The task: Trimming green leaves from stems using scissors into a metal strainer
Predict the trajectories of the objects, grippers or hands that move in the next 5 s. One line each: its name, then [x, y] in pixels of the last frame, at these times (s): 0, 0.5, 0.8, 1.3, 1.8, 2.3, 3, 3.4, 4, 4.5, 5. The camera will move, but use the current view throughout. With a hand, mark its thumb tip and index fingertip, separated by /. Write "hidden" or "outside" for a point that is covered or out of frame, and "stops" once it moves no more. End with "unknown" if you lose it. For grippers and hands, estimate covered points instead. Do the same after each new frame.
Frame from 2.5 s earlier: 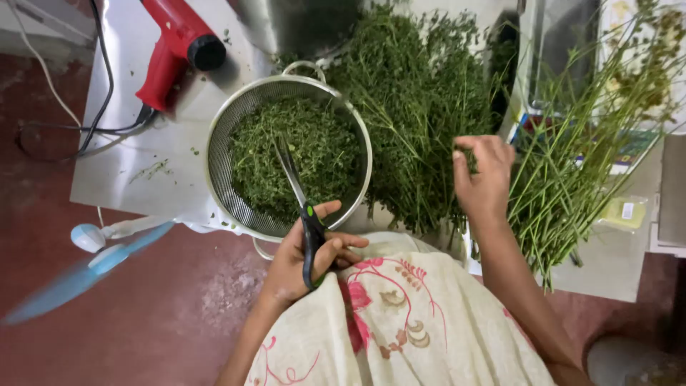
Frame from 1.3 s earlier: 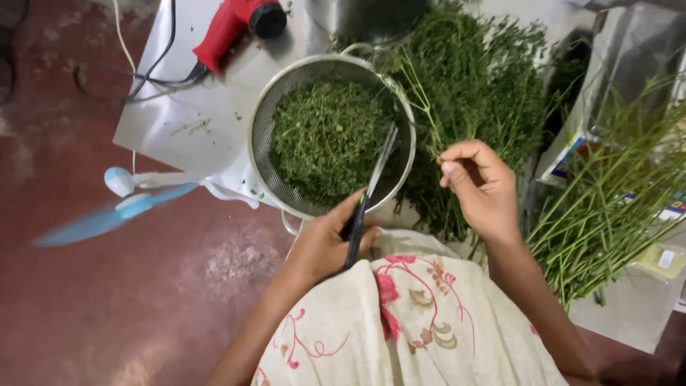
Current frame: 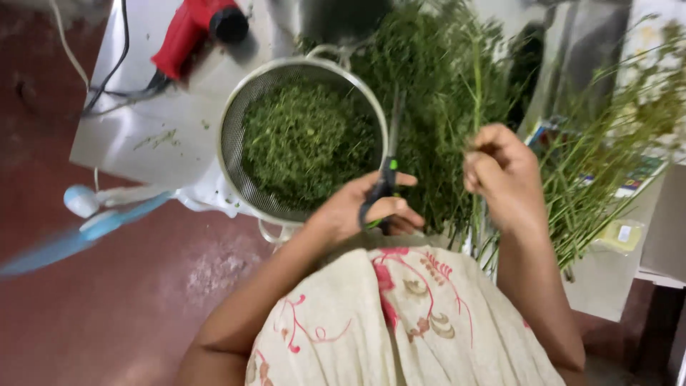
black and green scissors: [390, 167] [310, 222] [309, 211] [320, 208] [303, 217] [305, 213] [315, 206] [310, 196] [292, 218] [311, 196] [297, 197]
leafy green stem: [476, 91] [311, 91] [308, 99] [296, 127] [332, 103] [332, 131] [332, 171] [352, 158] [364, 151] [372, 181] [489, 154]
left hand: [407, 208]/[415, 182] [320, 264]/[332, 225] [310, 239]/[333, 229] [332, 238]/[340, 233] [314, 249]/[327, 231] [304, 252]/[335, 230] [310, 239]/[327, 234] [317, 229]/[333, 213] [285, 254]/[321, 219] [314, 228]/[329, 214] [312, 234]/[328, 204]
right hand: [470, 158]/[475, 146] [352, 139]/[350, 125] [355, 149]/[354, 138] [347, 169]/[345, 158] [373, 153]/[371, 144] [383, 165]/[382, 161] [388, 181]/[385, 178] [406, 180]/[403, 174] [422, 171]/[419, 173] [423, 190]/[417, 190] [495, 174]/[501, 176]

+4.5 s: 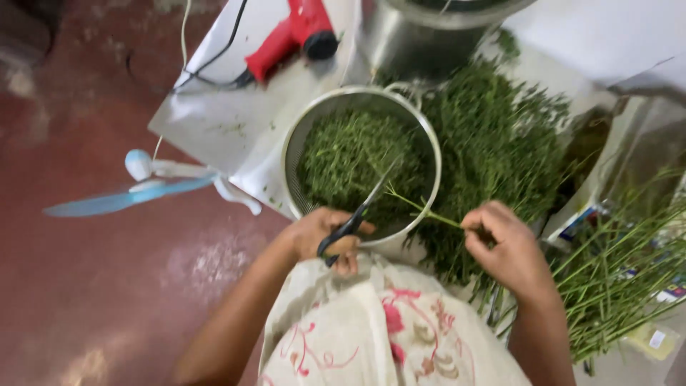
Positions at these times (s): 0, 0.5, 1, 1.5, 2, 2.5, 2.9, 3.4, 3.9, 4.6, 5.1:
black and green scissors: [361, 210] [351, 208] [378, 203] [367, 211] [383, 212] [369, 236] [384, 235] [383, 224] [379, 231] [380, 218] [380, 203]
leafy green stem: [422, 211] [545, 215] hidden hidden hidden hidden hidden hidden hidden hidden hidden
branched leafy green stem: hidden hidden hidden hidden [493, 211] [424, 127] [361, 159] [387, 152] [402, 125] [409, 135] [390, 163]
left hand: [358, 241]/[372, 232] [358, 246]/[375, 222] [385, 241]/[397, 225] [382, 250]/[393, 232] [395, 249]/[412, 228] [374, 284]/[403, 244] [380, 279]/[413, 251] [388, 263]/[410, 241] [377, 271]/[405, 251] [387, 255]/[407, 237] [380, 241]/[409, 228]
right hand: [471, 232]/[465, 231] [546, 236]/[553, 239] [633, 291]/[641, 293] [493, 233]/[499, 231] [538, 264]/[541, 258] [447, 179]/[454, 168] [405, 201]/[417, 188] [422, 191]/[428, 180] [438, 160]/[437, 154] [457, 175]/[456, 169] [437, 187]/[432, 181]

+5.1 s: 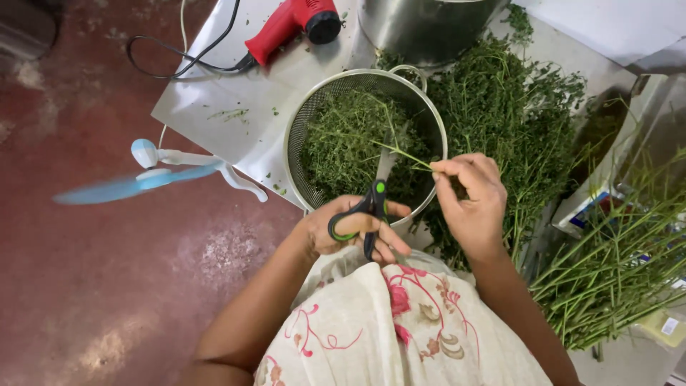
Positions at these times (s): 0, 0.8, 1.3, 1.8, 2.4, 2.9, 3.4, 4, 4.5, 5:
black and green scissors: [379, 189] [384, 198] [372, 204] [354, 202] [338, 201] [351, 194] [359, 205] [365, 209] [362, 212] [370, 210]
branched leafy green stem: [390, 148] [409, 138] [429, 150] [421, 148] [427, 133] [396, 170] [386, 153] [415, 153] [414, 151] [410, 143]
left hand: [380, 227]/[410, 214] [378, 235]/[410, 233] [380, 231]/[385, 250] [354, 240]/[379, 225] [338, 238]/[369, 215] [359, 234]/[382, 206] [363, 247]/[385, 215] [369, 251]/[392, 215] [365, 251]/[387, 227] [369, 250]/[388, 229]
right hand: [437, 173]/[433, 166] [445, 180]/[444, 173] [476, 189]/[473, 181] [474, 177]/[470, 173] [475, 168]/[473, 166] [436, 207]/[432, 196] [387, 159]/[387, 156] [416, 164]/[418, 149] [416, 161]/[421, 148] [415, 159]/[422, 146]

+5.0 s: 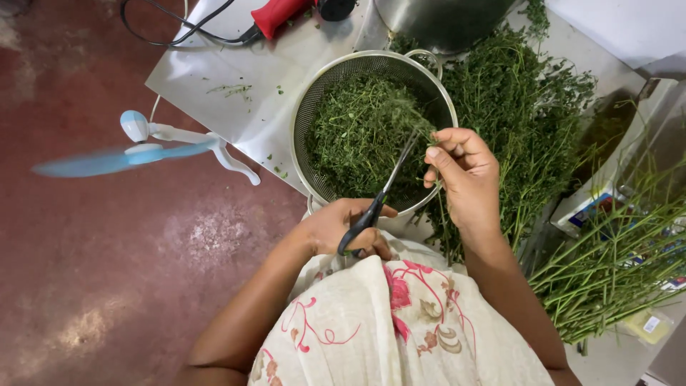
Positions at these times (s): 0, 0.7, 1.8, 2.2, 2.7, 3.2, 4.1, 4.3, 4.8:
black and green scissors: [381, 198] [379, 193] [392, 199] [389, 176] [377, 172] [368, 168] [390, 171] stops
branched leafy green stem: [427, 131] [428, 126] [435, 134] [433, 163] hidden hidden hidden hidden hidden
left hand: [379, 239]/[397, 219] [379, 233]/[378, 197] [384, 240]/[411, 211] [396, 212]/[407, 201] [389, 209]/[398, 194] [382, 203]/[385, 183] [406, 210]/[411, 183] stops
right hand: [431, 148]/[440, 134] [437, 140]/[440, 135] [447, 154]/[459, 142] [438, 184]/[444, 173] [560, 215]/[561, 210] outside [527, 232]/[546, 219] [547, 233]/[562, 217] [585, 260]/[605, 242]

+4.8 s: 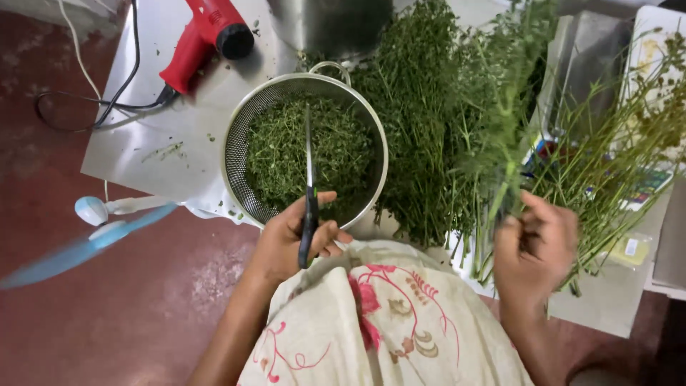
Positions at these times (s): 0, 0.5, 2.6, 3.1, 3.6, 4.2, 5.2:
black and green scissors: [311, 193] [303, 202] [486, 119] [311, 169] [247, 217] [290, 212] [295, 208]
long leafy green stem: [509, 134] [461, 147] outside [383, 167] [338, 77] [240, 114] [242, 151]
left hand: [335, 226]/[335, 197] [331, 234]/[327, 196] [515, 185]/[501, 111] [316, 185]/[344, 170] [262, 254]/[282, 220] [296, 256]/[320, 232] [292, 249]/[335, 233]
right hand: [518, 218]/[526, 197] [443, 184]/[453, 182] [641, 280]/[623, 280] [455, 218]/[455, 219] [378, 142]/[379, 152] [327, 157]/[331, 163] [327, 184]/[329, 184]

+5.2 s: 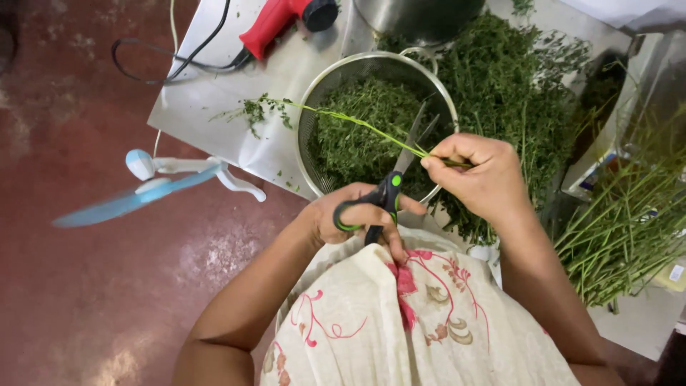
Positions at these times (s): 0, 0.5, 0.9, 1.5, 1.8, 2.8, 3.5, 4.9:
black and green scissors: [393, 181] [376, 180] [373, 176] [349, 180] [391, 183] [388, 175] [371, 176] [380, 182]
long leafy green stem: [348, 119] [413, 104] [403, 94] [430, 96] [445, 84] [407, 118] [412, 124] [449, 107]
left hand: [390, 220]/[425, 212] [381, 216]/[402, 198] [381, 214]/[403, 194] [364, 223]/[380, 198] [396, 231]/[418, 188] [379, 212]/[385, 171] [382, 220]/[397, 186] [390, 227]/[381, 186]
right hand: [426, 163]/[430, 163] [451, 171]/[452, 172] [424, 132]/[427, 131] [436, 140]/[444, 124] [453, 127]/[460, 112] [440, 154]/[436, 142] [449, 167]/[442, 150] [471, 156]/[470, 142]

